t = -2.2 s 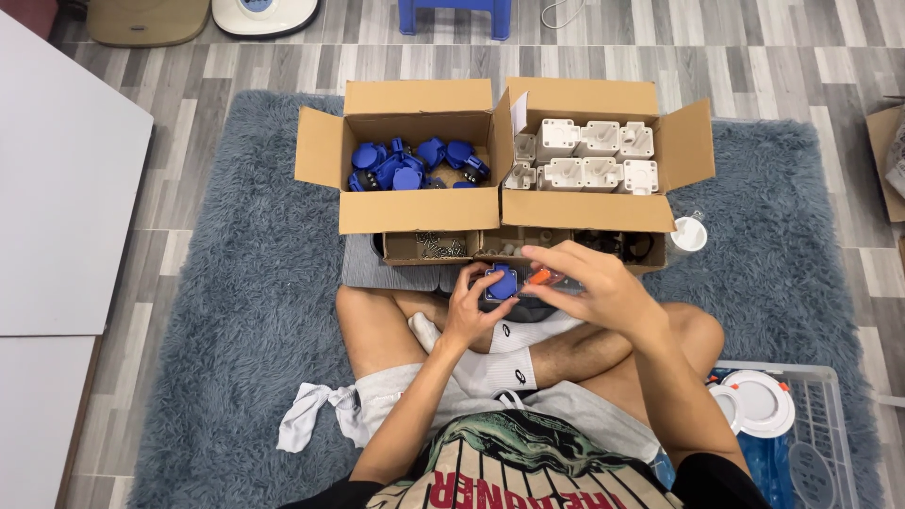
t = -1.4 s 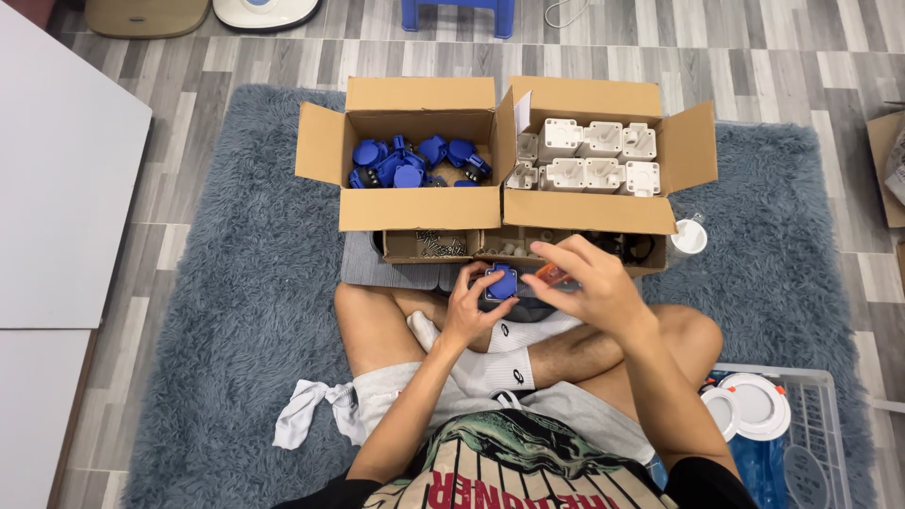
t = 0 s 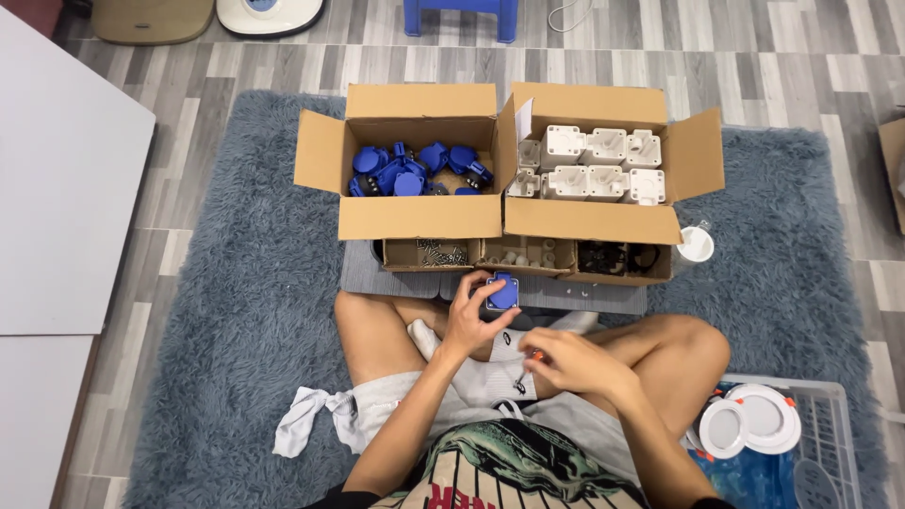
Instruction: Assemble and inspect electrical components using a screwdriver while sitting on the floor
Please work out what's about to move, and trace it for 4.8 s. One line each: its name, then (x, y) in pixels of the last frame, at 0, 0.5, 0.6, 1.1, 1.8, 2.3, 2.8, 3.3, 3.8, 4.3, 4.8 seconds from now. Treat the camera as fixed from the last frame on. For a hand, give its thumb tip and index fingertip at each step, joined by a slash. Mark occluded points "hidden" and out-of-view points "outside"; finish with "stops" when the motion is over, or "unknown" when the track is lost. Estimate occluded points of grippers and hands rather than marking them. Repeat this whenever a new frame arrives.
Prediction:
blue and white socket assembly: (502, 294) (505, 295) (504, 296) (529, 333) (523, 339) (529, 332) (521, 333) (520, 335) (529, 335) (526, 333) (520, 337)
orange-handled screwdriver: (536, 356) (578, 371) (574, 369) hidden hidden hidden hidden hidden hidden hidden hidden
left hand: (518, 312)/(504, 283) (522, 314)/(508, 283) (521, 313)/(507, 283) (535, 353)/(535, 315) (509, 333)/(519, 312) (520, 358)/(525, 322) (517, 348)/(517, 315) (504, 335)/(515, 316) (518, 359)/(521, 319) (517, 361)/(516, 310) (508, 348)/(515, 316)
right hand: (531, 364)/(528, 355) (572, 378)/(572, 372) (573, 374)/(573, 369) (531, 339)/(539, 302) (527, 363)/(527, 323) (538, 344)/(536, 309) (529, 356)/(531, 309) (527, 363)/(531, 315) (537, 352)/(533, 316) (532, 352)/(534, 312) (525, 360)/(527, 313)

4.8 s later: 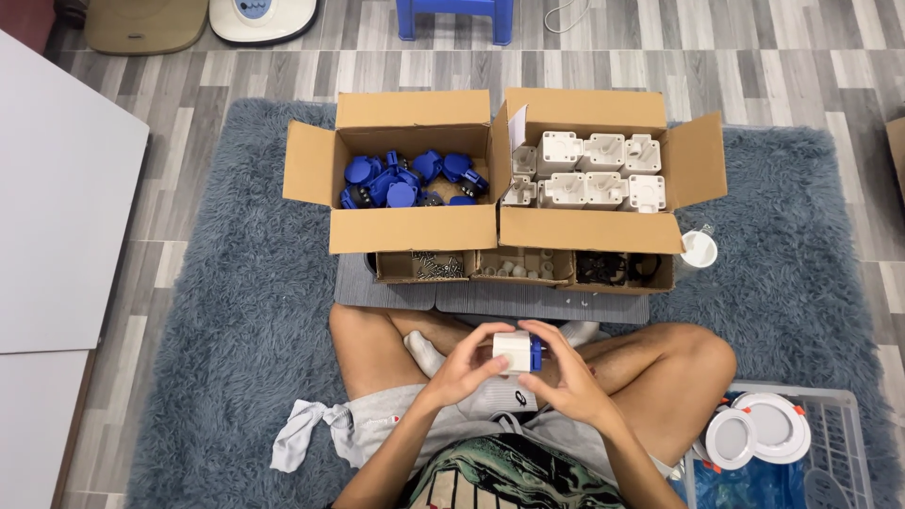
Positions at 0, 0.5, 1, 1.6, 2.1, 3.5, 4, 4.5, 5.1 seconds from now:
blue and white socket assembly: (516, 352) (517, 350) (517, 345) (517, 348) (524, 358) outside outside outside outside
left hand: (504, 364)/(512, 331) (510, 372)/(511, 330) (501, 356)/(507, 325) (509, 370)/(511, 330) (512, 385)/(512, 336) (474, 463)/(478, 457) (467, 377)/(469, 375) (457, 356)/(458, 352) (454, 308)/(457, 306)
right hand: (522, 376)/(524, 327) (524, 374)/(524, 328) (526, 371)/(529, 323) (527, 368)/(526, 323) (532, 383)/(528, 338) outside outside outside (792, 454)/(825, 449)

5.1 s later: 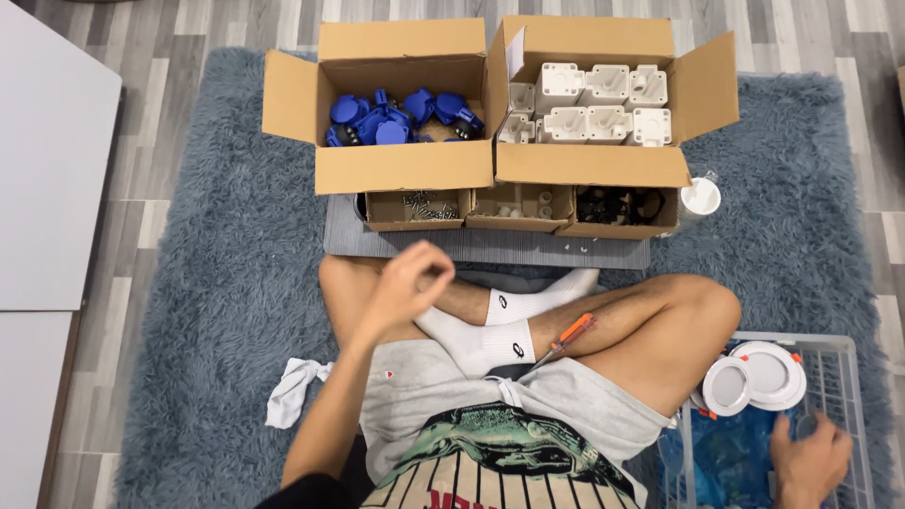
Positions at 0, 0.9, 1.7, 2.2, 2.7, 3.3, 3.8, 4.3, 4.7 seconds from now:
blue socket head with black terminals: (467, 124) (467, 124) (457, 106) (378, 156) (436, 255) (462, 254) (470, 252) stops
black rubber gasket: hidden hidden hidden hidden hidden hidden hidden (614, 214) (583, 246)
left hand: (446, 274)/(449, 272) (461, 131)/(449, 101) (467, 117)/(463, 101) (440, 163)/(421, 102) (480, 272)/(465, 239) (493, 270)/(465, 264) stops
right hand: (783, 419)/(816, 413) (664, 288)/(681, 277) (665, 287)/(680, 275) (665, 280)/(676, 272) (596, 201)/(602, 204) (573, 190)/(599, 195) (571, 194)/(583, 184) (602, 216)/(598, 210) (576, 244)/(579, 230)

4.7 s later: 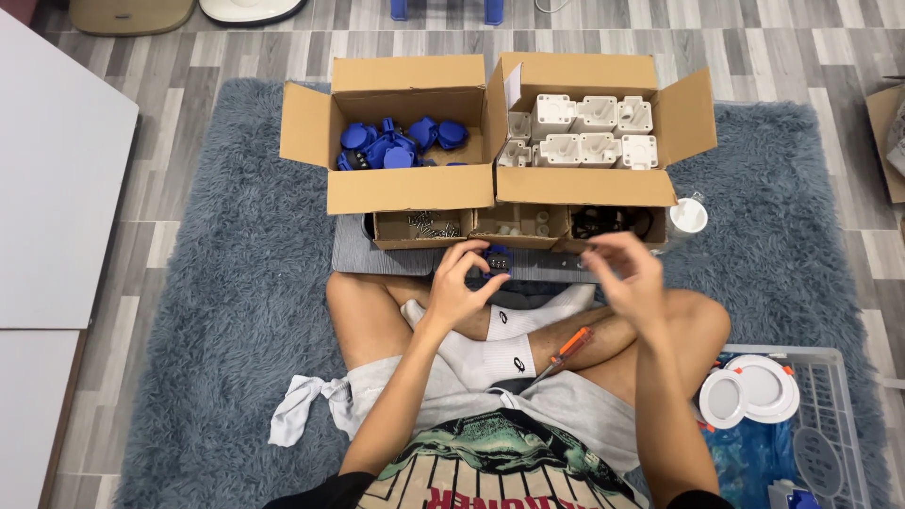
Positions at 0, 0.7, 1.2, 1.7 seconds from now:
black rubber gasket: (594, 257) (516, 281) (507, 282) (504, 280)
left hand: (507, 276)/(486, 273) (501, 287)/(503, 285) (492, 283)/(496, 282) (492, 285)/(493, 278)
right hand: (587, 256)/(590, 243) (528, 290)/(528, 284) (518, 285)/(518, 282) (517, 285)/(516, 277)

